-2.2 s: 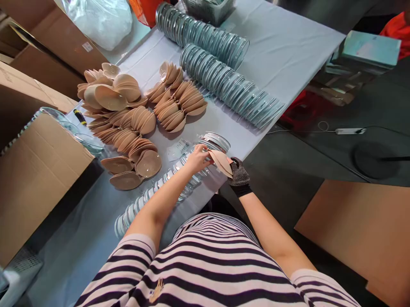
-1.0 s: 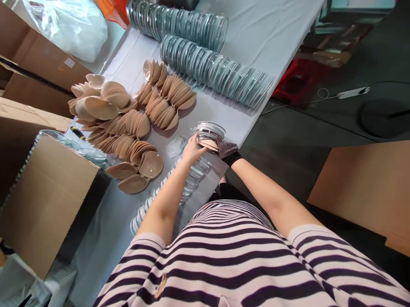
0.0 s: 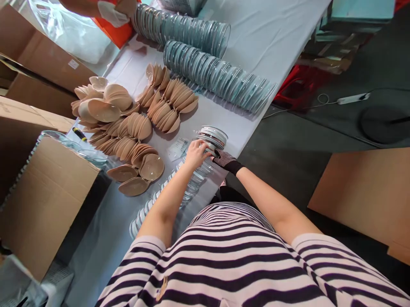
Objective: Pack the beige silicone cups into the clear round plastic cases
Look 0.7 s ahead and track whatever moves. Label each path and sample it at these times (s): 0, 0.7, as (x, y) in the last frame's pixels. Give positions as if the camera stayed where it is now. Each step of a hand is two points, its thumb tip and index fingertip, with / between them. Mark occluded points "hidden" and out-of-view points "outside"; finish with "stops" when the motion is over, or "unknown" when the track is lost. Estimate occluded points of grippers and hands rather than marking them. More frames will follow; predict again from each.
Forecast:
left hand: (210, 153)/(208, 149) (177, 177)/(176, 169)
right hand: (211, 157)/(212, 155) (200, 146)/(201, 134)

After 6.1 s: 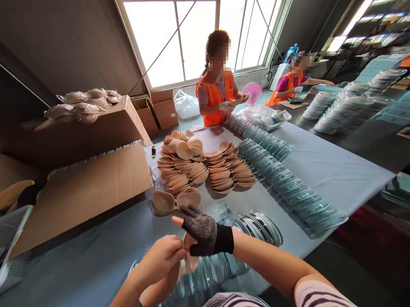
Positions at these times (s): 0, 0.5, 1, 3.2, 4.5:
beige silicone cup pair: (181, 263) (200, 291) outside (196, 301) (185, 248)
left hand: (183, 249)/(182, 261) (197, 283)/(193, 291) (199, 292)/(197, 301) (193, 249)/(198, 247) (161, 244)/(181, 236)
right hand: (190, 247)/(175, 218) (198, 276)/(203, 277) unknown

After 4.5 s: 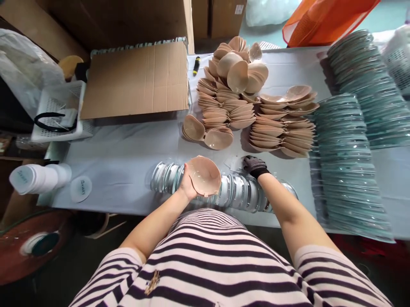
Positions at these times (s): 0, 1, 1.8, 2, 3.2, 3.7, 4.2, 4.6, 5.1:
beige silicone cup pair: (204, 176) (199, 182) (212, 174) (212, 175) (226, 197) (271, 233) (242, 210) (250, 214) (250, 204)
clear round plastic case: hidden hidden hidden hidden (249, 203) (251, 200) (257, 195) stops
small printed label card: (234, 163) hidden (211, 177) (215, 184) (226, 203) hidden hidden hidden hidden
left hand: (186, 163)/(203, 165) (183, 170)/(200, 173) (202, 166)/(215, 164) (211, 170)/(214, 166) (222, 198)/(223, 193) (240, 208)/(249, 204) (243, 203)/(246, 202) (245, 205)/(255, 199) (245, 206)/(260, 182)

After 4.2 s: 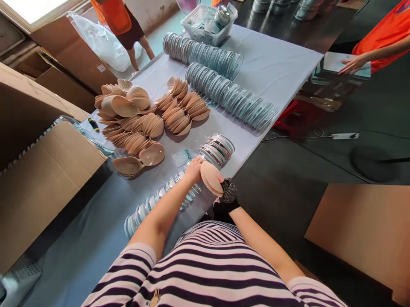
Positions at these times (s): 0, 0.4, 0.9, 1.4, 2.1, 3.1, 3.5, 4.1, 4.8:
beige silicone cup pair: (211, 178) (216, 175) (211, 169) (209, 165) (208, 163) hidden hidden hidden hidden
beige silicone cup pair: (140, 159) (140, 159) (140, 159) (140, 159) (140, 159) (140, 159) (140, 159) (140, 159) (148, 163)
left hand: (207, 173)/(207, 171) (208, 173)/(208, 163) (209, 173)/(201, 150) (208, 174)/(200, 151) (209, 173)/(203, 154) (209, 173)/(208, 162) (210, 171)/(208, 163) (207, 158)/(203, 148) (143, 164)/(145, 162)
right hand: (218, 187)/(216, 174) (220, 185)/(219, 169) (214, 173)/(215, 166) (211, 168)/(216, 163) (214, 170)/(215, 171) (214, 171)/(215, 173) (211, 172)/(211, 172) (217, 162)/(216, 156) (164, 151)/(164, 149)

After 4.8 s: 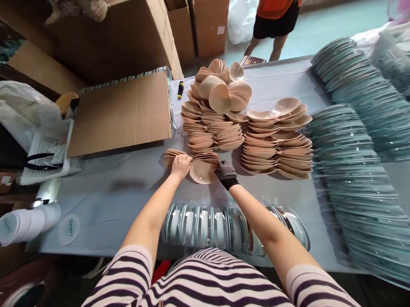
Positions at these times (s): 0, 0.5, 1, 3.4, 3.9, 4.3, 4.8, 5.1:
beige silicone cup pair: (192, 166) (199, 172) (174, 258) (191, 221) (190, 229) (184, 257) (180, 268) (181, 279)
beige silicone cup pair: (195, 170) (202, 177) (172, 268) hidden (262, 98) (262, 98) hidden hidden
left hand: (190, 164)/(192, 163) (191, 174)/(193, 176) (193, 235)/(196, 243) (187, 222)/(180, 233) (187, 229)/(187, 238) (177, 242)/(179, 250) (175, 252)/(176, 258) (175, 259)/(176, 267)
right hand: (216, 169)/(217, 165) (221, 169)/(219, 170) (194, 237)/(188, 224) unknown

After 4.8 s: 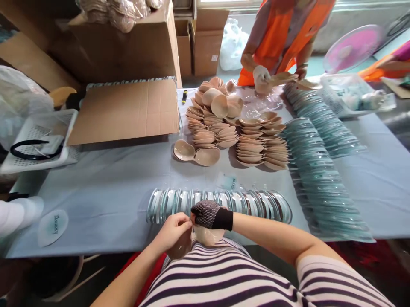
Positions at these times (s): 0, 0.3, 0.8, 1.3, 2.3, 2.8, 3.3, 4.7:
beige silicone cup pair: (195, 237) (197, 244) (192, 241) (202, 261) (206, 242) (207, 234) (207, 227) (202, 202)
left hand: (190, 223)/(190, 229) (191, 227)/(192, 235) (195, 236)/(196, 239) (204, 248)/(194, 247) unknown
right hand: (194, 220)/(195, 222) (199, 229)/(197, 229) (203, 211)/(202, 211) unknown

